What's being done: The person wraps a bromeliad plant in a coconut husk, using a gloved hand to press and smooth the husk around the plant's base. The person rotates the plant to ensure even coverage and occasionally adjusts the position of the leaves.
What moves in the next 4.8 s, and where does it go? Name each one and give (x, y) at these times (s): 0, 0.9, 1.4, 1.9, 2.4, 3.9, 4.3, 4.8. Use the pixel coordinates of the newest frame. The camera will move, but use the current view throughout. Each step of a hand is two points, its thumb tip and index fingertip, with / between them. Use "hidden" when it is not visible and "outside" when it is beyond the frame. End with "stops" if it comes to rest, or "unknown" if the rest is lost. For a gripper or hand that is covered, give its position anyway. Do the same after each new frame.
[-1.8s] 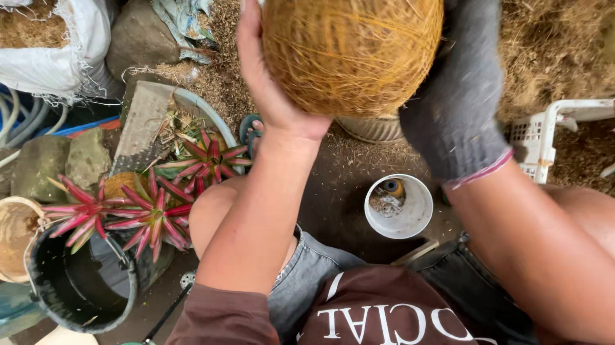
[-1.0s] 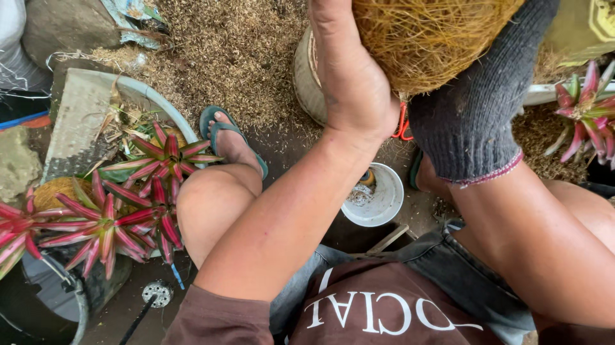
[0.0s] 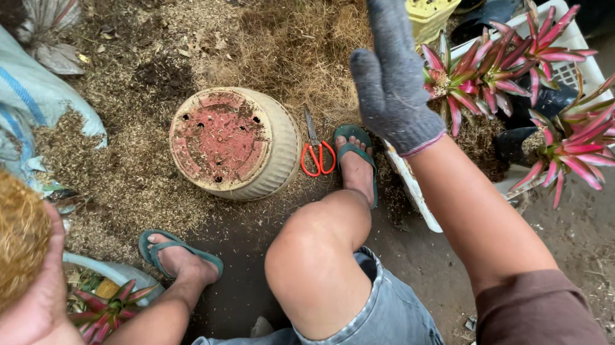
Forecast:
pink bromeliad in a coconut fiber ball: (17, 238) (14, 235) (8, 240) (29, 227) (38, 226) (192, 191) (179, 184) (189, 194)
left hand: (2, 242)/(14, 216) (62, 213)/(84, 227) (138, 221)/(155, 231) (162, 211)/(178, 218) (153, 214)/(173, 211) (106, 222)/(131, 176) (70, 219)/(126, 167) (88, 233)/(143, 170)
right hand: (361, 51)/outside (338, 105)/(344, 88) (385, 84)/(364, 81) (380, 201)/(385, 192) (362, 99)/(353, 91) (206, 145)/(161, 159) (230, 160)/(198, 150) (250, 152)/(224, 139)

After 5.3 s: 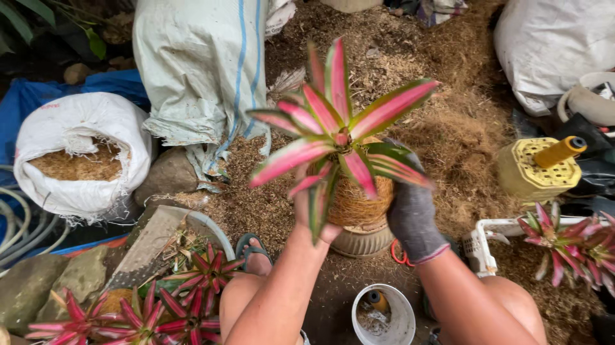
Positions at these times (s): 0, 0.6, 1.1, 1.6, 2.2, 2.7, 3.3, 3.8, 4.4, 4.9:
pink bromeliad in a coconut fiber ball: (357, 182) (367, 176) (355, 185) (363, 190) (356, 172) (346, 173) (340, 170) (344, 178) (372, 182) (353, 177)
left hand: (318, 157)/(336, 141) (357, 207)/(322, 151) (292, 184)/(330, 157) (299, 170)/(356, 157) (305, 175)/(320, 147) (290, 174)/(325, 153) (283, 171)/(320, 149) (285, 174)/(323, 155) (338, 194)/(325, 148) (309, 190)/(306, 154)
right hand: (420, 156)/(394, 145) (431, 158)/(386, 144) (404, 172)/(389, 153) (420, 180)/(405, 162) (360, 211)/(400, 150) (350, 209)/(391, 147) (383, 199)/(385, 145) (367, 196)/(391, 149) (420, 156)/(383, 151) (368, 194)/(385, 154)

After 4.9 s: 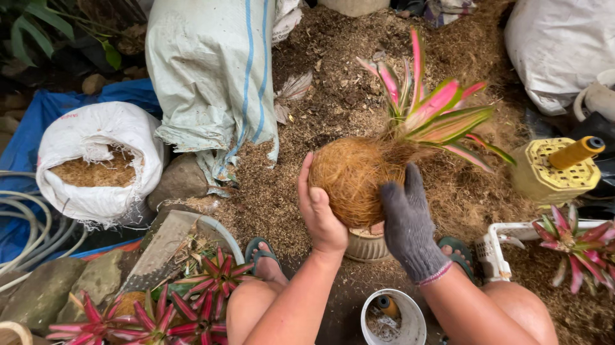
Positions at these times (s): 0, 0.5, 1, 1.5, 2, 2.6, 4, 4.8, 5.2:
pink bromeliad in a coconut fiber ball: (358, 178) (354, 175) (357, 174) (364, 178) (388, 185) (373, 175) (376, 182) (382, 185) (371, 195)
left hand: (314, 191)/(312, 156) (309, 191)/(308, 160) (335, 207)/(307, 160) (314, 181)/(326, 149) (320, 182)/(327, 149) (331, 171)/(364, 156) (331, 170)/(352, 164) (320, 161)/(346, 159) (330, 162)/(355, 159)
right hand: (373, 195)/(391, 155) (343, 224)/(400, 155) (420, 198)/(416, 141) (413, 178)/(405, 151) (431, 178)/(426, 160) (399, 178)/(404, 161) (427, 173)/(402, 161) (415, 165)/(402, 156) (407, 170)/(395, 161)

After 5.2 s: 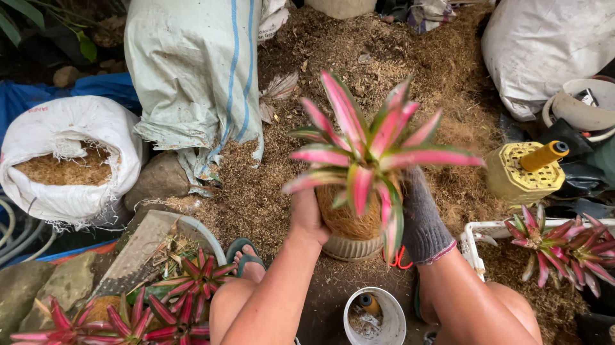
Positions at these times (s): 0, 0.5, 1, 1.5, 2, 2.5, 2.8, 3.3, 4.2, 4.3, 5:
pink bromeliad in a coconut fiber ball: (354, 195) (352, 204) (351, 183) (350, 185) (360, 188) (366, 189) (367, 194) (353, 197) (362, 183) (343, 182) (277, 154)
left hand: (314, 162)/(338, 159) (322, 152)/(351, 158) (290, 180)/(324, 161) (296, 165)/(336, 157) (312, 170)/(340, 172) (305, 161)/(340, 159) (325, 170)/(348, 164) (342, 191)/(343, 178) (316, 185)/(323, 154) (303, 175)/(329, 160) (228, 166)/(269, 136)
right hand: (388, 170)/(376, 161) (389, 178)/(372, 173) (400, 172)/(378, 159) (395, 175)/(379, 164) (408, 166)/(390, 161) (405, 164)/(388, 161) (396, 168)/(378, 165) (392, 177)/(379, 172) (409, 153)/(368, 149) (398, 155)/(374, 158) (342, 218)/(339, 212)

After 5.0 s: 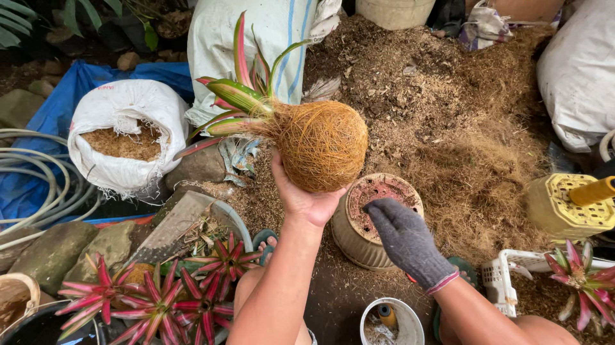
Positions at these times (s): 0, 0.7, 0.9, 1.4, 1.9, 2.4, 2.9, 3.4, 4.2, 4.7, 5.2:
pink bromeliad in a coconut fiber ball: (319, 144) (349, 190) (355, 200) (398, 245) (351, 169) (363, 188) (400, 231) (394, 237) (388, 265) (370, 202) (372, 225)
left hand: (273, 148)/(313, 126) (303, 163)/(337, 157) (313, 169)/(348, 167) (364, 202)/(391, 207) (304, 156)/(347, 144) (327, 167)/(351, 161) (366, 196)/(390, 202) (382, 228)/(388, 197) (370, 237)/(390, 195) (349, 184)/(356, 162) (377, 201)/(379, 178)
right hand: (372, 214)/(369, 209) (406, 221)/(394, 195) (471, 194)/(460, 197) (434, 170)/(427, 162) (378, 215)/(374, 209) (399, 247)/(390, 231) (414, 188)/(409, 180) (416, 178)/(411, 175) (446, 173)/(438, 180) (371, 233)/(359, 220) (397, 208)/(390, 197)

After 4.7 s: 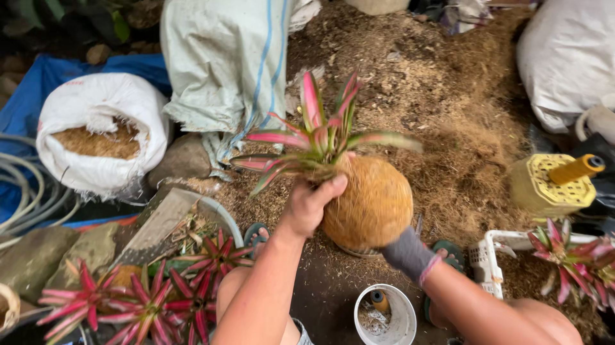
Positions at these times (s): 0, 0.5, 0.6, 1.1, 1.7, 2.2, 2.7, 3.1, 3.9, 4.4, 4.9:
pink bromeliad in a coconut fiber ball: (365, 199) (367, 223) (375, 235) (354, 195) (367, 203) (352, 206) (354, 204) (349, 204) (344, 190) (353, 212) (350, 200)
left hand: (343, 181)/(350, 157) (372, 198)/(375, 173) (379, 207)/(386, 182) (347, 160)/(350, 159) (353, 167)/(364, 158) (357, 170)/(357, 172) (346, 161)/(356, 160) (352, 165)/(353, 169) (332, 148)/(341, 147) (364, 173)/(365, 175) (344, 157)/(356, 153)
right hand: (366, 228)/(355, 215) (393, 205)/(386, 193) (401, 186)/(396, 175) (353, 264)/(345, 249) (369, 216)/(363, 207) (379, 214)/(376, 202) (354, 251)/(343, 233) (367, 247)/(364, 233) (355, 260)/(349, 246) (384, 219)/(375, 206) (359, 247)/(351, 228)

